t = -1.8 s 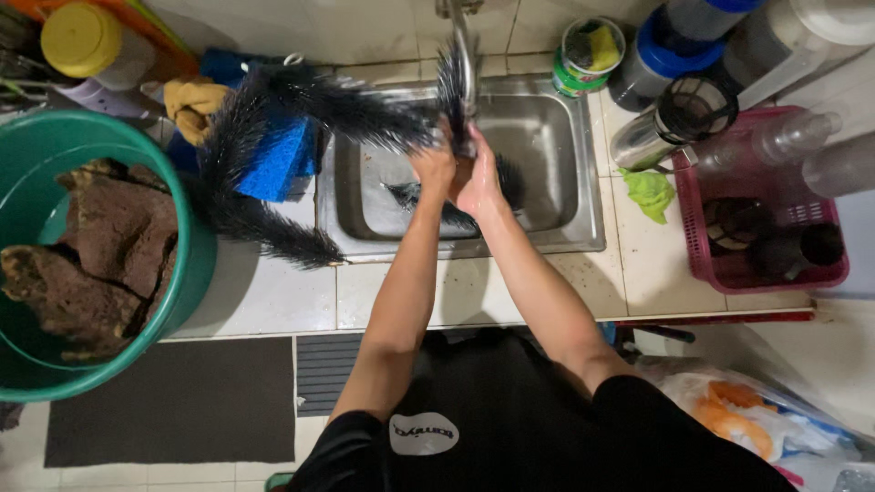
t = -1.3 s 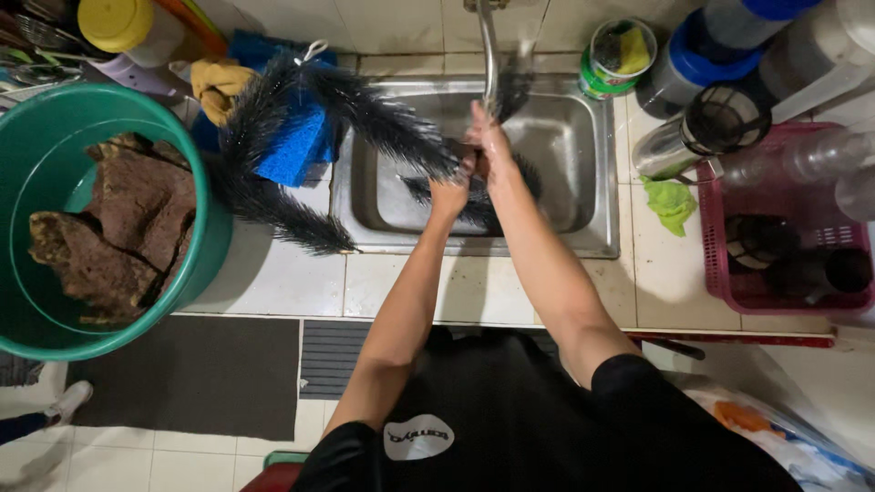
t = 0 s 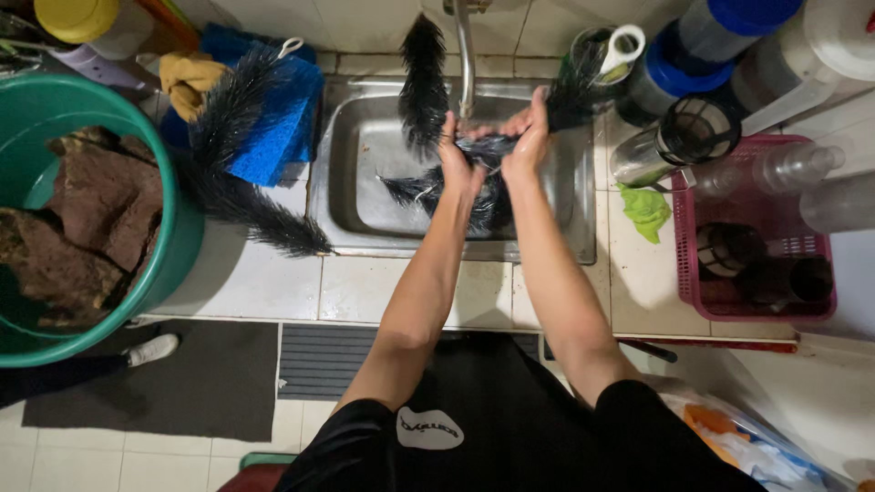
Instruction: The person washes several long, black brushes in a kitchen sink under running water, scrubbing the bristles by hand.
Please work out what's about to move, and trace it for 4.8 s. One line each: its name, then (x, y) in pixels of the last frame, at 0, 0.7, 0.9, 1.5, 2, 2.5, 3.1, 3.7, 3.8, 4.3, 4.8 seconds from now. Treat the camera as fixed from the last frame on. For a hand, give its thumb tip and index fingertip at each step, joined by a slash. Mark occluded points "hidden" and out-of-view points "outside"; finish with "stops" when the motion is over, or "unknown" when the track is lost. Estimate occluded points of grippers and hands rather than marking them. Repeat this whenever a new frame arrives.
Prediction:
long black bristle brush: (481, 146) (477, 139) (467, 128) (506, 109) (491, 149) (560, 114) (593, 49) (557, 57) (556, 60) (539, 124) (539, 127)
left hand: (449, 116)/(461, 131) (422, 117)/(438, 116) (406, 110)/(424, 125) (463, 177)/(456, 166) (414, 189)/(406, 166) (479, 162)/(460, 151) (505, 154)/(505, 147) (489, 144)/(486, 156) (485, 152)/(473, 168) (457, 154)/(454, 196) (466, 166)/(450, 187)
right hand: (543, 91)/(534, 126) (505, 85)/(503, 110) (488, 111)/(497, 106) (505, 93)/(499, 102) (508, 117)/(505, 120) (612, 144)/(594, 140) (664, 77)/(646, 75) (612, 76)/(591, 79) (608, 76)/(586, 81) (509, 151)/(497, 161) (485, 122)/(481, 142)

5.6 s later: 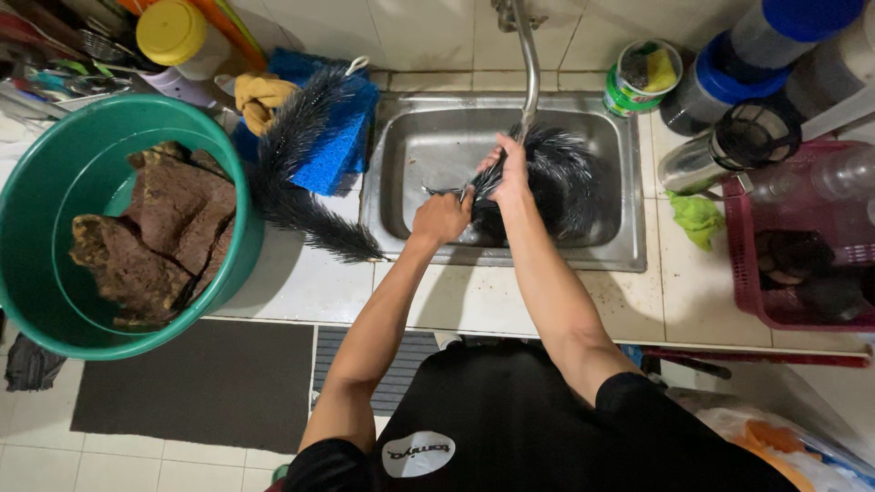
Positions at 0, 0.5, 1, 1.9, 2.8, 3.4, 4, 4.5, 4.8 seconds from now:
long black bristle brush: (550, 148) (545, 154) (531, 140) (527, 146) (508, 154) (499, 158) (309, 215) (273, 232) (305, 198)
metal faucet: (526, 41) (526, 41) (526, 41) (526, 41) (526, 41) (526, 41) (454, 86) (530, 51) (530, 51)
left hand: (471, 189)/(456, 213) (465, 204)/(449, 230) (478, 205)/(472, 214) (485, 199)/(482, 176) (480, 192)/(477, 169) (482, 187)/(479, 171) (386, 237)/(357, 215) (375, 230)/(354, 216) (406, 210)/(387, 192)
right hand: (501, 133)/(507, 154) (515, 131)/(514, 145) (509, 117)/(507, 132) (517, 137)/(513, 143) (533, 121)/(517, 126) (518, 118)/(508, 130) (494, 55)/(502, 47) (426, 251)/(415, 222) (429, 213)/(422, 191)

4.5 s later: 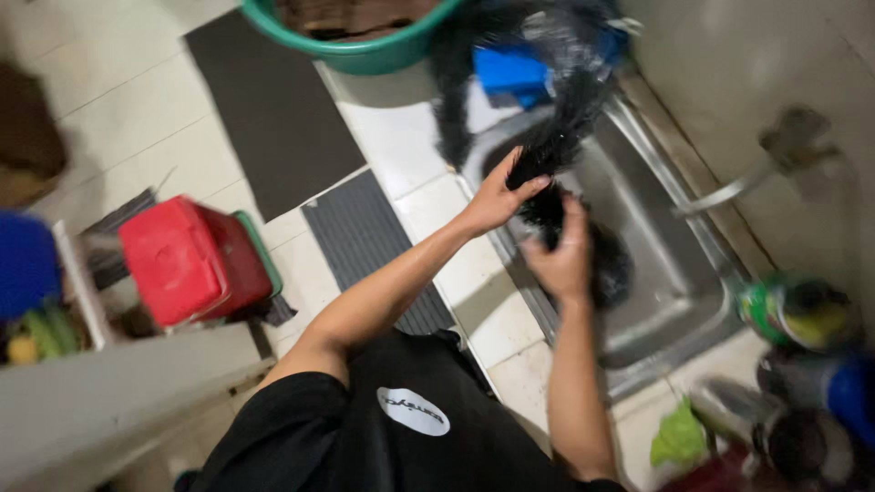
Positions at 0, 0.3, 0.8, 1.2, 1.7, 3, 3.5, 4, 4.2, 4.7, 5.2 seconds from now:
long black bristle brush: (567, 116) (601, 119) (629, 13) outside outside (657, 53) stops
black bristle brush bent into a loop: (599, 267) (599, 267) (599, 267) (599, 267) (599, 267) (623, 252) (654, 219) (670, 240) (660, 248) (638, 269) (642, 280)
left hand: (546, 184)/(543, 157) (584, 199)/(584, 170) (424, 86)/(438, 94) (365, 48)/(390, 64) (362, 45)/(384, 61) (615, 259)/(608, 254) (657, 233)/(667, 210) (660, 247)/(672, 232) (639, 250)/(656, 235) (607, 257)/(622, 254) (617, 271)/(624, 271)
right hand: (547, 238)/(571, 212) (591, 220)/(611, 202) (581, 138)/(607, 143) (468, 70)/(482, 41) (456, 47)/(478, 36) (612, 270)/(632, 262) (518, 297)/(522, 283) (800, 254)/(833, 247) outside (849, 227)/outside (727, 246)/(736, 237)

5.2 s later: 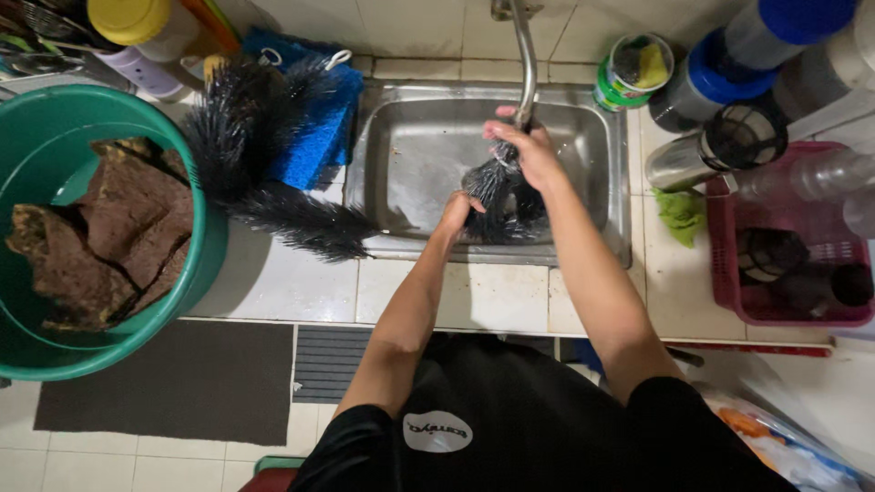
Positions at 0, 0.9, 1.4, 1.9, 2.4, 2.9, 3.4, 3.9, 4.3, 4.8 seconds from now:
black bristle brush bent into a loop: (503, 187) (505, 176) (507, 186) (503, 175) (519, 186) (516, 185) (516, 185) (519, 184) (527, 168) (537, 159)
left hand: (481, 205)/(485, 200) (489, 202)/(488, 192) (494, 209)/(492, 203) (490, 197)/(488, 187) (482, 188)/(489, 187) (487, 173)/(490, 143) (506, 165)/(492, 140) (499, 163)/(507, 136) (535, 155)/(514, 145) (537, 138)/(517, 124)
right hand: (502, 127)/(501, 114) (501, 121)/(506, 91) (505, 109)/(512, 139) (497, 109)/(500, 120) (519, 140)/(529, 139) (519, 136)/(527, 138) (512, 130)/(521, 139) (529, 129)/(532, 136) (534, 123)/(537, 122) (537, 109)/(540, 108)

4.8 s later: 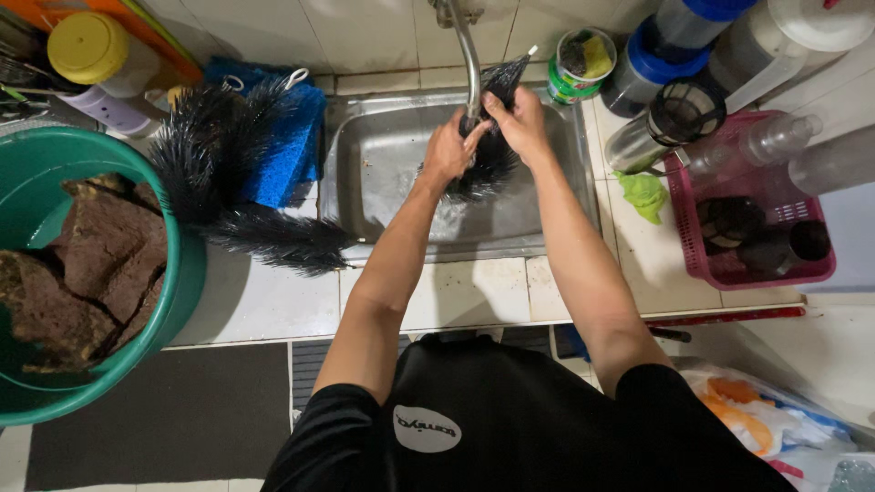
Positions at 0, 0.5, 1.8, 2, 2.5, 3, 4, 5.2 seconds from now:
black bristle brush bent into a loop: (488, 144) (491, 144) (467, 170) (464, 166) (486, 139) (479, 138) (475, 153) (478, 144)
left hand: (489, 125)/(469, 115) (474, 166)/(467, 150) (448, 180)/(440, 160) (449, 175)/(438, 154) (481, 128)/(485, 135) (471, 117)/(465, 130) (487, 126)/(486, 122) (471, 138)/(474, 118)
right hand: (485, 97)/(488, 97) (513, 94)/(515, 93) (524, 127)/(515, 133) (522, 131)/(516, 133) (479, 156)/(475, 149) (481, 125)/(480, 129) (507, 46)/(508, 22) (492, 51)/(480, 14)

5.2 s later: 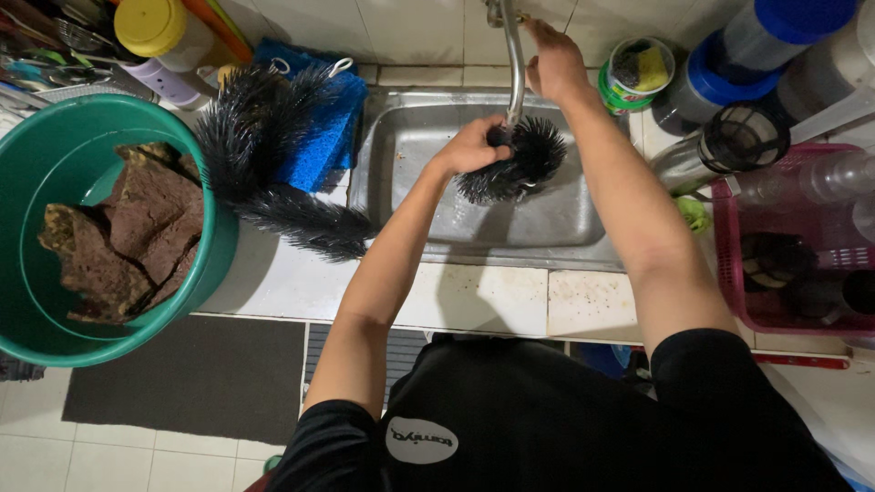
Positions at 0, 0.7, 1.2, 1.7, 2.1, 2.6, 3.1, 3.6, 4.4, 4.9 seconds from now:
black bristle brush bent into a loop: (513, 160) (510, 161) (492, 166) (491, 166) (488, 161) (473, 169) (475, 175) (520, 186) (523, 178) (502, 182)
metal faucet: (513, 38) (516, 45) (520, 51) stops
left hand: (506, 153)/(512, 132) (506, 166)/(503, 133) (491, 160)/(487, 136) (485, 158)/(486, 138) (473, 157)/(479, 141) (432, 157)/(429, 143) (411, 180)/(417, 180) (488, 186)/(480, 145) (496, 177)/(491, 164) (471, 179)/(466, 173)
right hand: (540, 61)/(532, 22) (542, 63)/(530, 21) (538, 74)/(530, 31) (544, 97)/(540, 59) (534, 195)/(531, 185) (516, 209)/(522, 190) (553, 187)/(560, 167) (546, 161)/(534, 150) (592, 180)/(592, 163) (555, 199)/(566, 175)

